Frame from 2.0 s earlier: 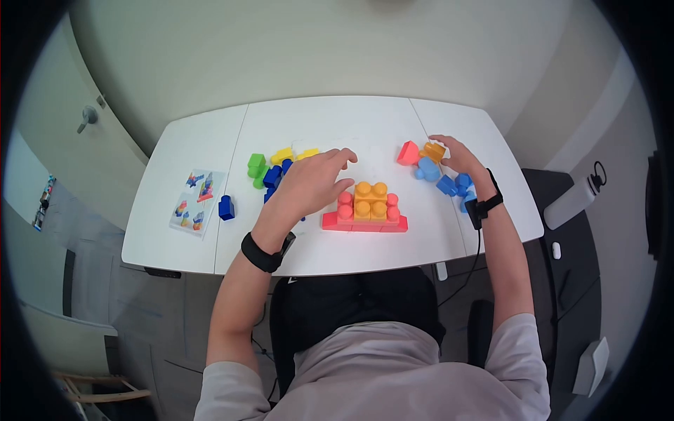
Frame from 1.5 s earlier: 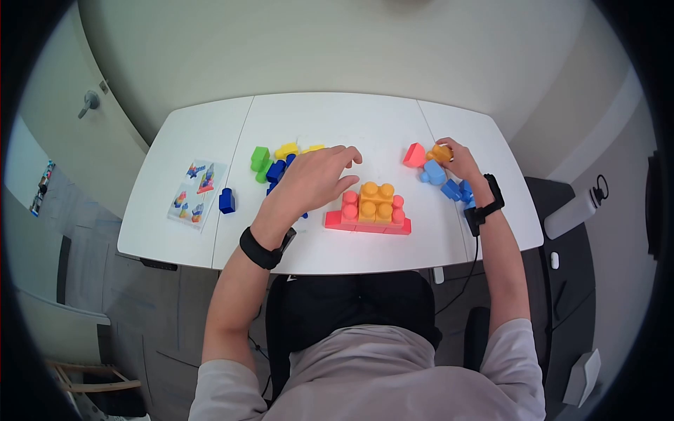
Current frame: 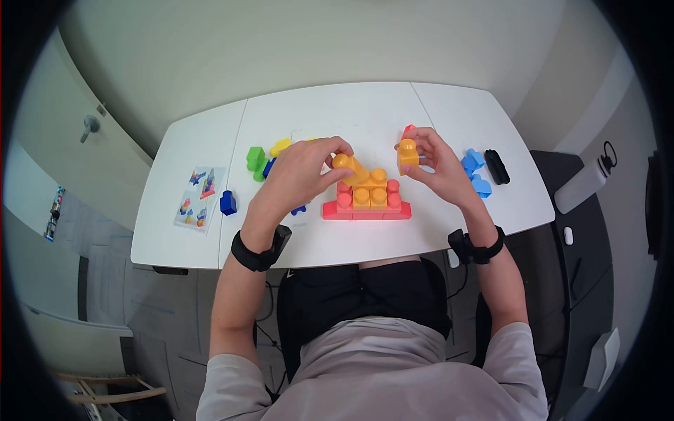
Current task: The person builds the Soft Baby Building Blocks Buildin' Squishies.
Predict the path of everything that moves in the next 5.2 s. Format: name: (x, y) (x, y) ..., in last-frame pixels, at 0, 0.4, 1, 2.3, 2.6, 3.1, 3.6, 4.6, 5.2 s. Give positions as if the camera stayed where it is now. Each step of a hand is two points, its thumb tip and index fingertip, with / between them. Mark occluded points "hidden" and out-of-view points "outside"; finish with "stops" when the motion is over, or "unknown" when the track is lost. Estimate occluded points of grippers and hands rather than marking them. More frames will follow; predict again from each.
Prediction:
orange single-stud block: (351, 169) (344, 168) (339, 171) (343, 185) stops
orange single-stud block: (408, 156) (400, 165) (400, 170) (394, 185) stops
yellow block: (280, 146) (280, 146) (280, 146) (280, 146) (280, 146) (287, 141) (343, 141) (412, 143) (400, 167)
left hand: (348, 170)/(344, 154) (346, 170)/(342, 153) (340, 174)/(337, 157) (303, 161)/(306, 141) (284, 146)/(288, 132) (284, 145)/(283, 132) (337, 142)/(341, 118) (327, 139)/(324, 119) (309, 144)/(309, 130)
right hand: (402, 167)/(404, 137) (397, 173)/(398, 145) (397, 177)/(398, 156) (396, 188)/(389, 167) (401, 179)/(391, 154) (409, 181)/(399, 159) (404, 175)/(397, 154) (414, 150)/(413, 126) (404, 176)/(397, 155)

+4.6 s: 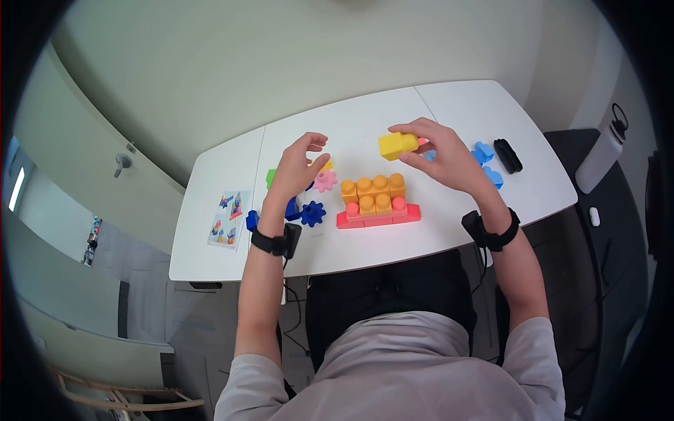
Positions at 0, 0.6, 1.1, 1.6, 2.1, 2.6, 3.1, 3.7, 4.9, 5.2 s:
yellow block: (397, 145) (398, 168) (395, 171) (385, 174) (376, 183) stops
yellow block: (327, 164) (325, 158) (339, 178) (340, 180) (327, 189) stops
green block: (272, 177) (272, 177) (272, 177) (272, 177) (278, 180) (282, 183) (286, 184) (325, 156) (390, 150) (388, 156)
green block: (277, 191) (277, 191) (277, 191) (277, 191) (277, 191) hidden hidden (306, 156) (322, 164) (322, 166)
left hand: (328, 154)/(324, 137) (322, 161)/(320, 148) (339, 184)/(347, 163) (348, 192)/(358, 169) (287, 167)/(274, 148) (282, 195)/(275, 169) (283, 196)/(281, 178) (320, 172)/(317, 141) (322, 174)/(321, 149) (321, 173)/(321, 147)
right hand: (400, 152)/(397, 129) (402, 178)/(392, 159) (396, 182)/(387, 164) (395, 180)/(385, 163) (399, 187)/(386, 140) (400, 190)/(388, 148) (403, 189)/(390, 151) (383, 168)/(380, 128) (393, 162)/(384, 128) (391, 164)/(386, 136)

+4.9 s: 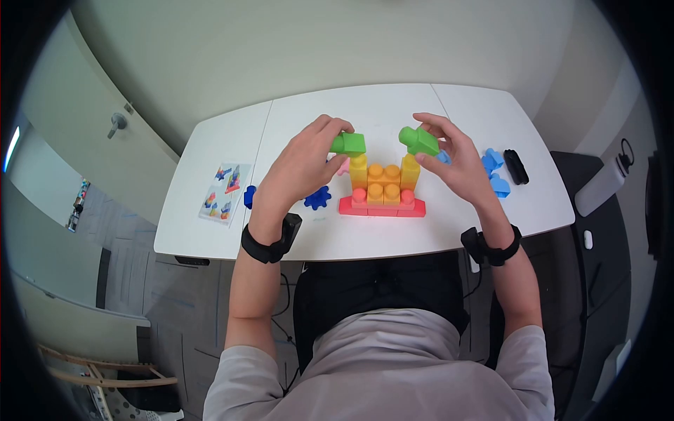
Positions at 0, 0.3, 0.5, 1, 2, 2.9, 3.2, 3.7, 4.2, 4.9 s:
green block: (419, 141) (414, 147) (414, 152) stops
dark blue block: hidden hidden hidden hidden (306, 167) (382, 149) (402, 154) (402, 151) (394, 164) (391, 168)
dark blue block: hidden hidden hidden hidden (296, 193) (352, 159) (360, 153) (371, 143) (374, 163) (374, 166)
left hand: (342, 155)/(345, 129) (341, 153)/(344, 126) (349, 155)/(358, 132) (350, 158)/(361, 137) (307, 179)/(292, 166) (363, 159)/(376, 126) (384, 166)/(396, 132) (377, 143)/(377, 121) (376, 162)/(382, 144) (353, 162)/(353, 131)
right hand: (418, 154)/(414, 117) (415, 155)/(413, 126) (414, 163)/(412, 135) (413, 161)/(415, 138) (413, 167)/(413, 144) (404, 163)/(413, 118) (403, 169)/(406, 141) (406, 158)/(411, 137) (399, 169)/(398, 151) (405, 160)/(408, 130)

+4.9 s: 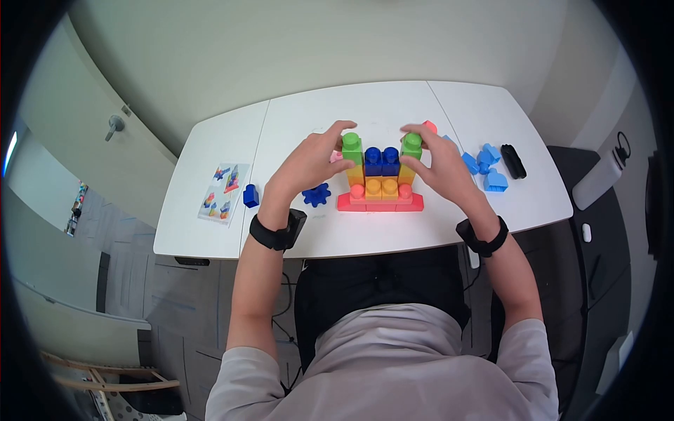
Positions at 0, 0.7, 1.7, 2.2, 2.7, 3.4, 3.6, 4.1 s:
dark blue block: hidden hidden (315, 157) (316, 147) (337, 117) (409, 144) (404, 142) (390, 146)
left hand: (352, 159)/(351, 128) (352, 162)/(352, 135) (311, 159)/(310, 146) (315, 148)/(312, 130) (335, 134)/(328, 99) (305, 165)/(307, 127) (262, 174)/(259, 149) (254, 202)/(248, 182)
right hand: (404, 156)/(406, 126) (403, 162)/(403, 125) (417, 151)/(415, 119) (413, 154)/(410, 122) (408, 159)/(405, 131) (407, 156)/(412, 124) (405, 153)/(411, 123) (396, 155)/(397, 128)

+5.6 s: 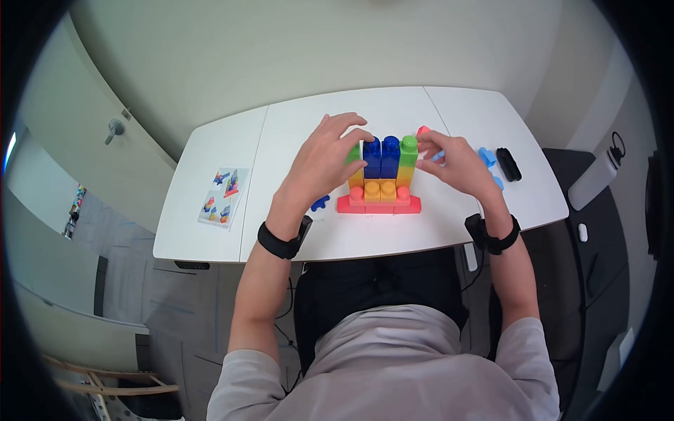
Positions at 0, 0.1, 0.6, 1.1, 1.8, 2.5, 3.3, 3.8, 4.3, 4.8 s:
medium blue block: (464, 167) (464, 167) (464, 167) (464, 167) (453, 128) (388, 185) (368, 136) stops
medium blue block: (480, 164) (480, 164) (480, 164) (480, 164) (480, 164) (480, 164) (480, 164) (480, 164) (481, 163) (467, 127)
left hand: (363, 155)/(369, 132) (358, 155)/(363, 126) (352, 164)/(358, 132) (351, 161)/(357, 124) (363, 162)/(371, 137) (376, 199)/(396, 150) (362, 147)/(370, 114) (360, 152)/(370, 118) (360, 155)/(368, 113) (360, 160)/(367, 115)
right hand: (419, 160)/(418, 137) (420, 164)/(418, 147) (423, 155)/(419, 142) (467, 166)/(471, 150) (454, 132)/(448, 114) (393, 196)/(401, 163) (444, 143)/(448, 133) (475, 146)/(479, 139) (475, 168)/(481, 150) (467, 140)/(476, 117)

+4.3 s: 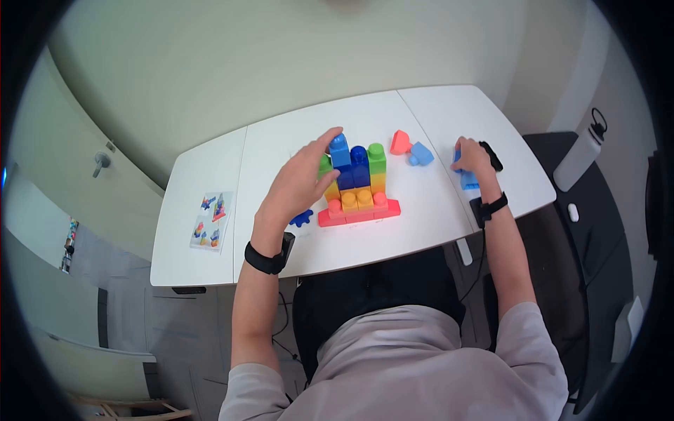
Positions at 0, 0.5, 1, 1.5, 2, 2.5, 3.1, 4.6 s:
medium blue block: (458, 160) (439, 128) (426, 121) (382, 127) (363, 138) (353, 145) stops
left hand: (334, 169)/(337, 127) (336, 173)/(337, 129) (336, 174)/(339, 127) (339, 175)/(334, 122) (338, 175)/(335, 126) (338, 175)/(335, 128) (345, 169)/(331, 150) (310, 157)/(294, 108)
right hand: (455, 165)/(459, 146) (442, 139)/(448, 115) (432, 130)/(437, 105) (395, 132)/(389, 113) (372, 136)/(370, 107) (354, 146)/(350, 116) (356, 151)/(353, 129) (428, 166)/(414, 144)

